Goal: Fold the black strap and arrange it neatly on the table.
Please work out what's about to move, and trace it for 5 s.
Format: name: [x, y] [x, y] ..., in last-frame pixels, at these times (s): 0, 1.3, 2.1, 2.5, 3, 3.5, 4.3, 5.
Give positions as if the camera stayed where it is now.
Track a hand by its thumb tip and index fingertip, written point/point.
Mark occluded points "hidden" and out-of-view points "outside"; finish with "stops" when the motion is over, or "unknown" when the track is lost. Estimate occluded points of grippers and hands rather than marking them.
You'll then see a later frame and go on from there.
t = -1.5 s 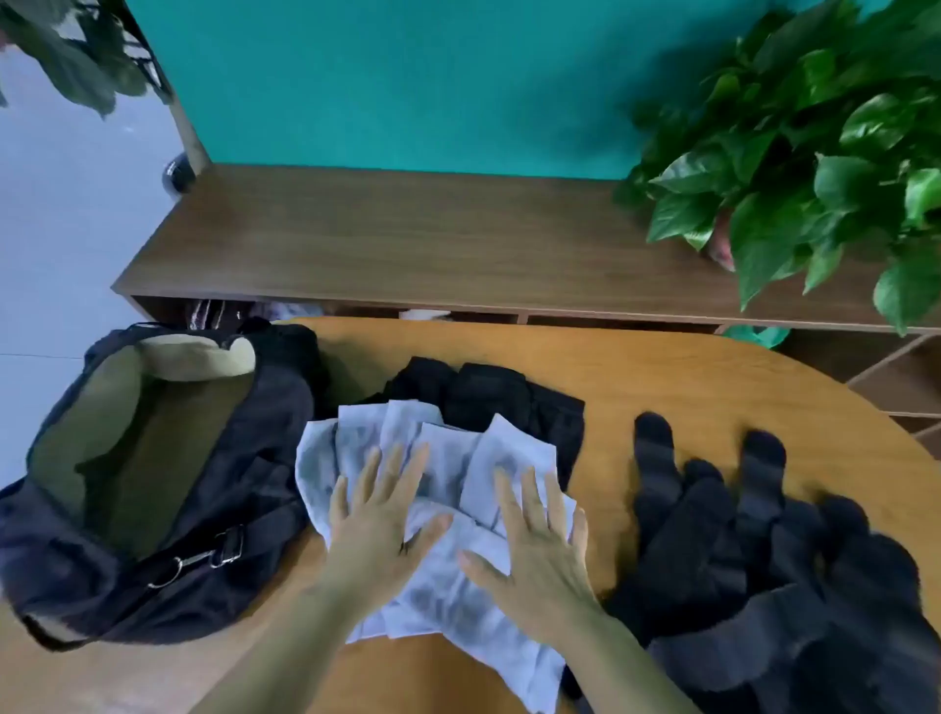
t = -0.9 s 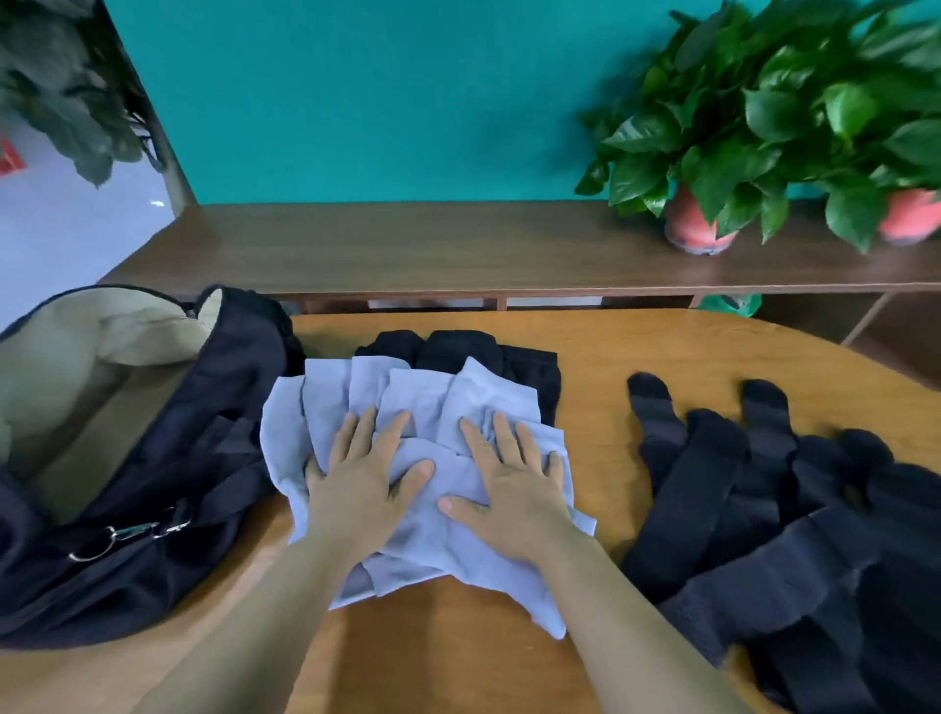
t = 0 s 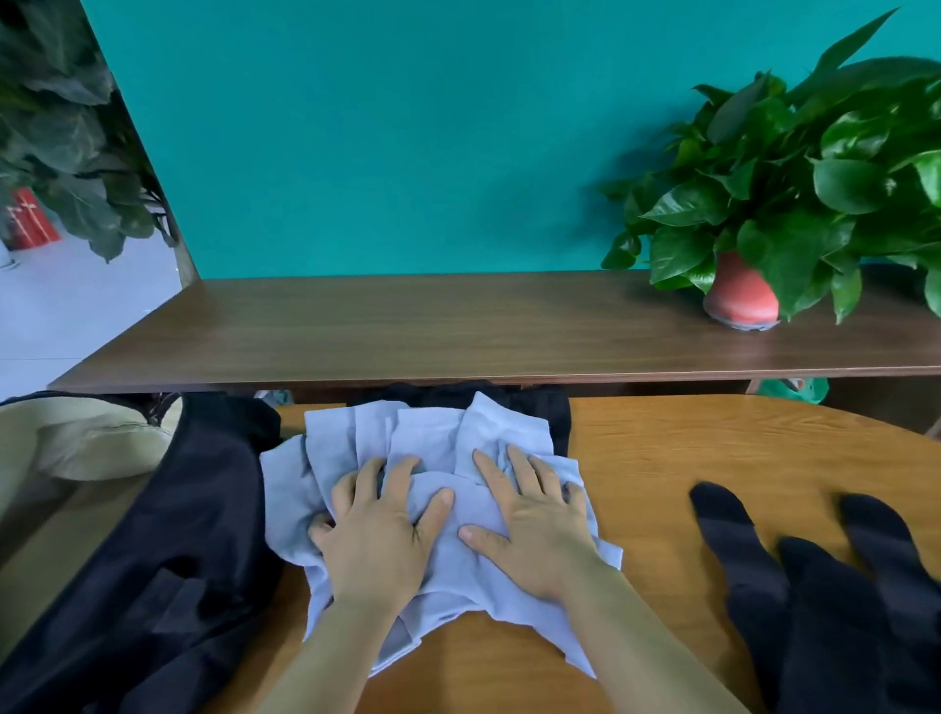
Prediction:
pile of light gray fabric sleeves: [438, 518] [413, 497] [413, 531] stops
pile of black fabric sleeves: [470, 399] [523, 414] [536, 420] stops
black elastic strap: [832, 640] [832, 640] outside outside outside outside outside outside
left hand: [443, 490]/[415, 462] [418, 565]/[393, 483] outside outside outside outside outside unknown
right hand: [463, 523]/[479, 447] [424, 590]/[457, 487] outside outside outside outside outside outside

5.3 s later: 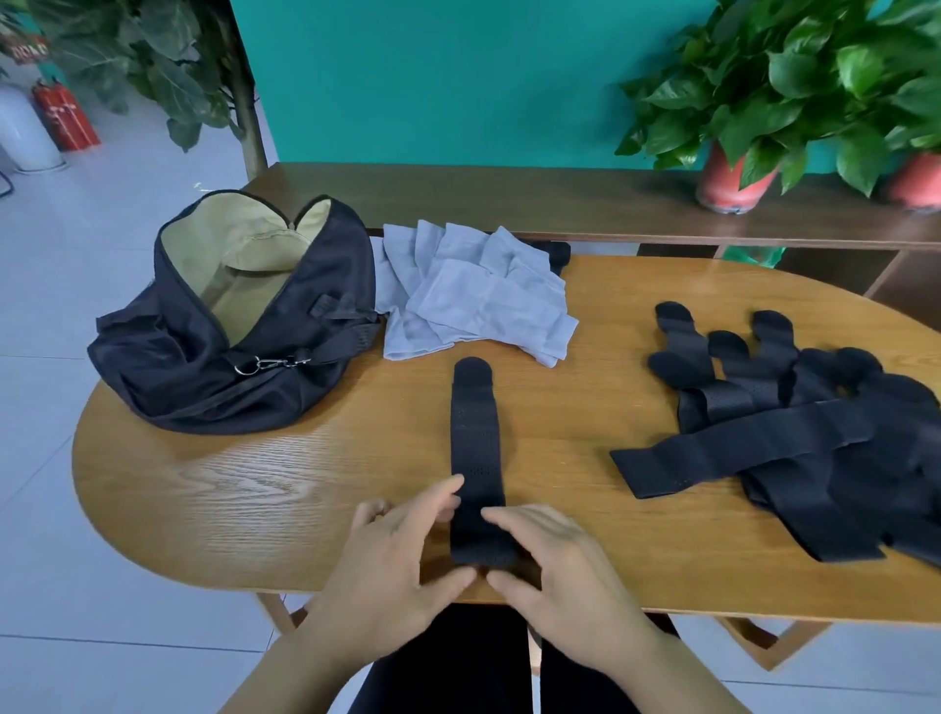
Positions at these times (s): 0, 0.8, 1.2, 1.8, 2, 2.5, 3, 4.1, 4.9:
black elastic strap: [476, 468] [477, 452] [475, 448] [489, 450] [489, 448] [481, 447] [481, 451] [480, 443] [482, 470]
left hand: [478, 574]/[468, 470] [469, 533]/[463, 491] [477, 535]/[466, 497] [479, 515]/[480, 517] [470, 495]/[459, 521] [470, 484]/[463, 492] [477, 532]/[471, 491] [467, 460]/[458, 472] [473, 504]/[484, 462]
right hand: [483, 576]/[472, 501] [488, 497]/[491, 447] [494, 515]/[488, 499] [516, 518]/[500, 499] [513, 500]/[519, 521] [504, 476]/[512, 451] [501, 512]/[493, 484] [496, 460]/[503, 433] [500, 505]/[485, 458]

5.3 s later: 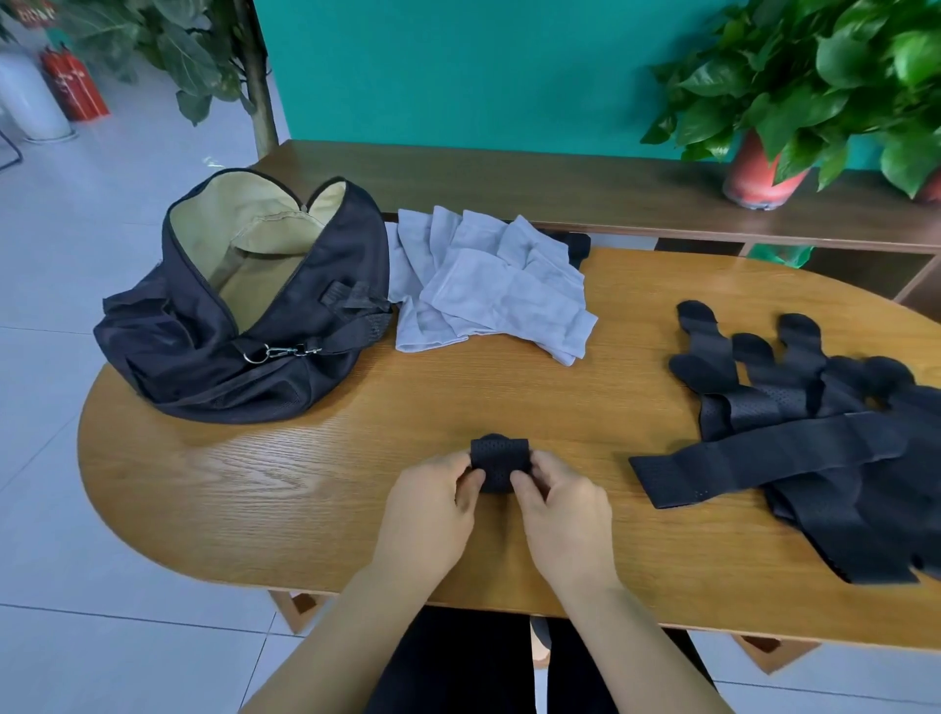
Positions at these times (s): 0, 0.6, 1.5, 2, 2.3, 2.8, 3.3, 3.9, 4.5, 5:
black elastic strap: [500, 462] [495, 454] [411, 462] [274, 455] [250, 452] [254, 458] stops
black elastic strap: [767, 455] [767, 455] [767, 455] [767, 455] [767, 455] [767, 455] [716, 453] [583, 476] [611, 496] [628, 477]
left hand: [479, 465]/[484, 464] [470, 453]/[462, 430] [371, 495]/[393, 482] [249, 483]/[255, 480] [222, 482]/[233, 479] [399, 463]/[414, 462] [683, 464]/[731, 455] [544, 542]/[590, 544] [582, 572]/[621, 568] [630, 531]/[661, 521]
right hand: [519, 469]/[515, 454] [506, 461]/[522, 421] [431, 484]/[404, 455] [283, 468]/[266, 452] [253, 472]/[236, 451] [483, 459]/[464, 424] [799, 471]/[802, 427] [754, 429]/[758, 396] [626, 495]/[621, 451] [627, 423]/[615, 387]

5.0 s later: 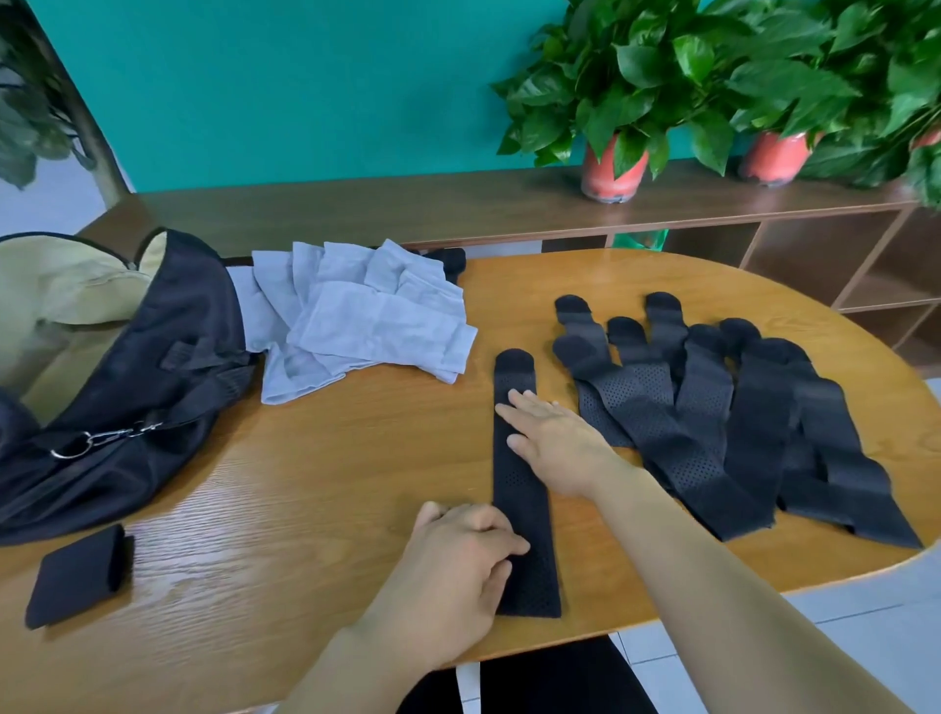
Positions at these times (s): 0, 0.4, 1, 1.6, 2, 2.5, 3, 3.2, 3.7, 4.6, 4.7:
black elastic strap: [522, 486] [524, 483] [525, 459] [524, 453] [521, 483] [493, 482] [487, 479] [488, 477] [472, 520] [455, 496] [458, 495]
left hand: [519, 546]/[549, 526] [472, 517]/[500, 503] [517, 530]/[506, 458] [513, 518]/[517, 479] [517, 613]/[516, 562] [484, 543]/[476, 568] [476, 511]/[470, 505] [477, 532]/[480, 496] [463, 649]/[471, 586] [440, 510]/[428, 540] [443, 507]/[430, 531]
right hand: [513, 430]/[499, 395] [542, 415]/[522, 384] [538, 529]/[537, 484] [533, 515]/[540, 482] [533, 573]/[536, 540] [528, 539]/[530, 514] [514, 500]/[524, 480] [509, 529]/[515, 497] [483, 608]/[487, 552] [481, 518]/[483, 500] [480, 517]/[484, 497]

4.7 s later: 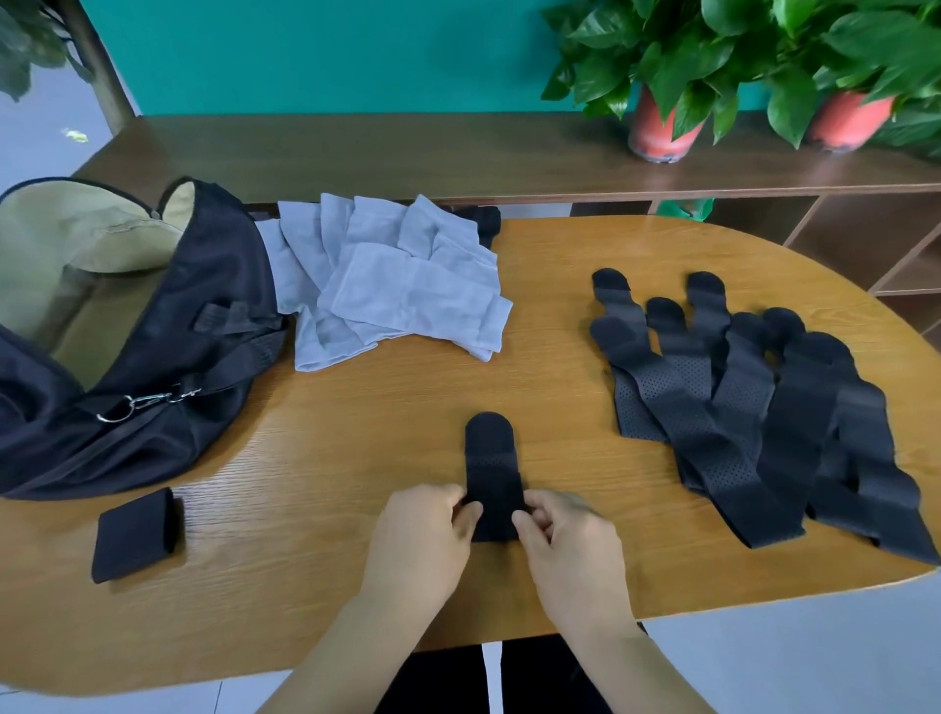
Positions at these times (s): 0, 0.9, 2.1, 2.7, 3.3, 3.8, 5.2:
black elastic strap: [494, 480] [502, 486] [494, 459] [344, 486] [188, 495] [198, 490] [202, 496]
black elastic strap: [629, 381] [629, 381] [629, 381] [629, 381] [629, 381] [629, 381] [598, 395]
left hand: [480, 493]/[466, 513] [495, 559]/[495, 505] [483, 490]/[490, 468] [327, 526]/[343, 506] [182, 537]/[187, 504] [213, 530]/[205, 490] [577, 471]/[601, 466]
right hand: [516, 504]/[518, 483] [535, 548]/[504, 482] [519, 492]/[509, 458] [391, 553]/[363, 506] [214, 533]/[181, 481] [251, 512]/[200, 457] [668, 424]/[662, 387]

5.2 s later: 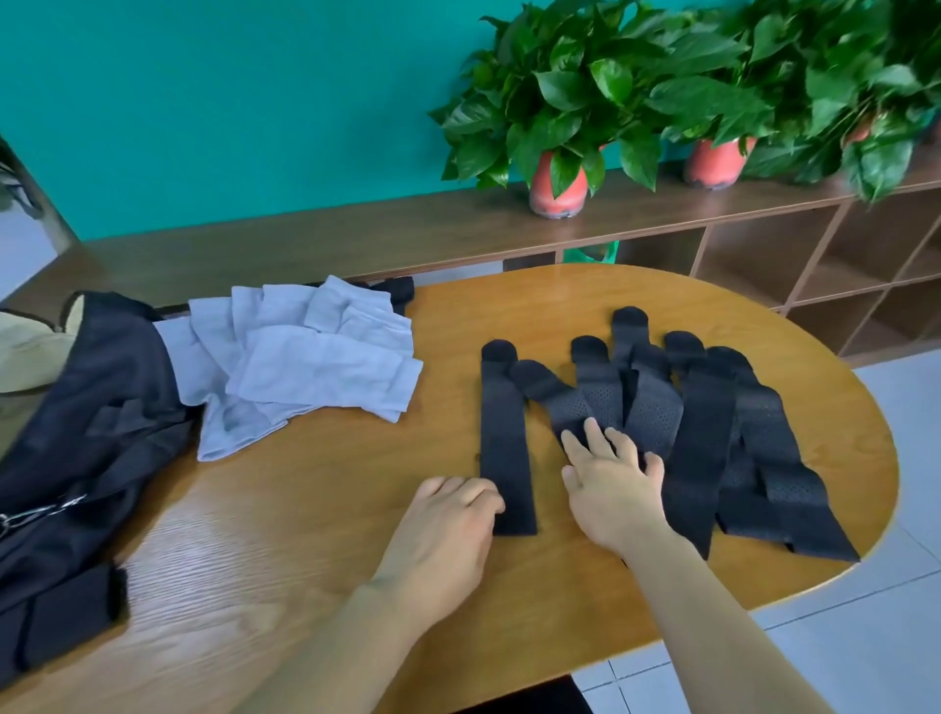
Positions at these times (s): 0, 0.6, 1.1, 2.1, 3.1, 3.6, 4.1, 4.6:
black elastic strap: [504, 439] [452, 501] [458, 500] [455, 481] [465, 489] [459, 511] [459, 502] [455, 496]
left hand: [481, 520]/[507, 512] [442, 595]/[452, 564] [442, 599]/[452, 575] [447, 556]/[432, 487] [456, 599]/[452, 553] [457, 611]/[454, 568] [445, 547]/[421, 593] [463, 576]/[457, 528]
right hand: [572, 457]/[567, 421] [479, 598]/[460, 569] [468, 456]/[446, 417] [471, 551]/[457, 511] [475, 589]/[473, 555] [489, 602]/[477, 573] [486, 542]/[499, 576] [477, 541]/[486, 518]

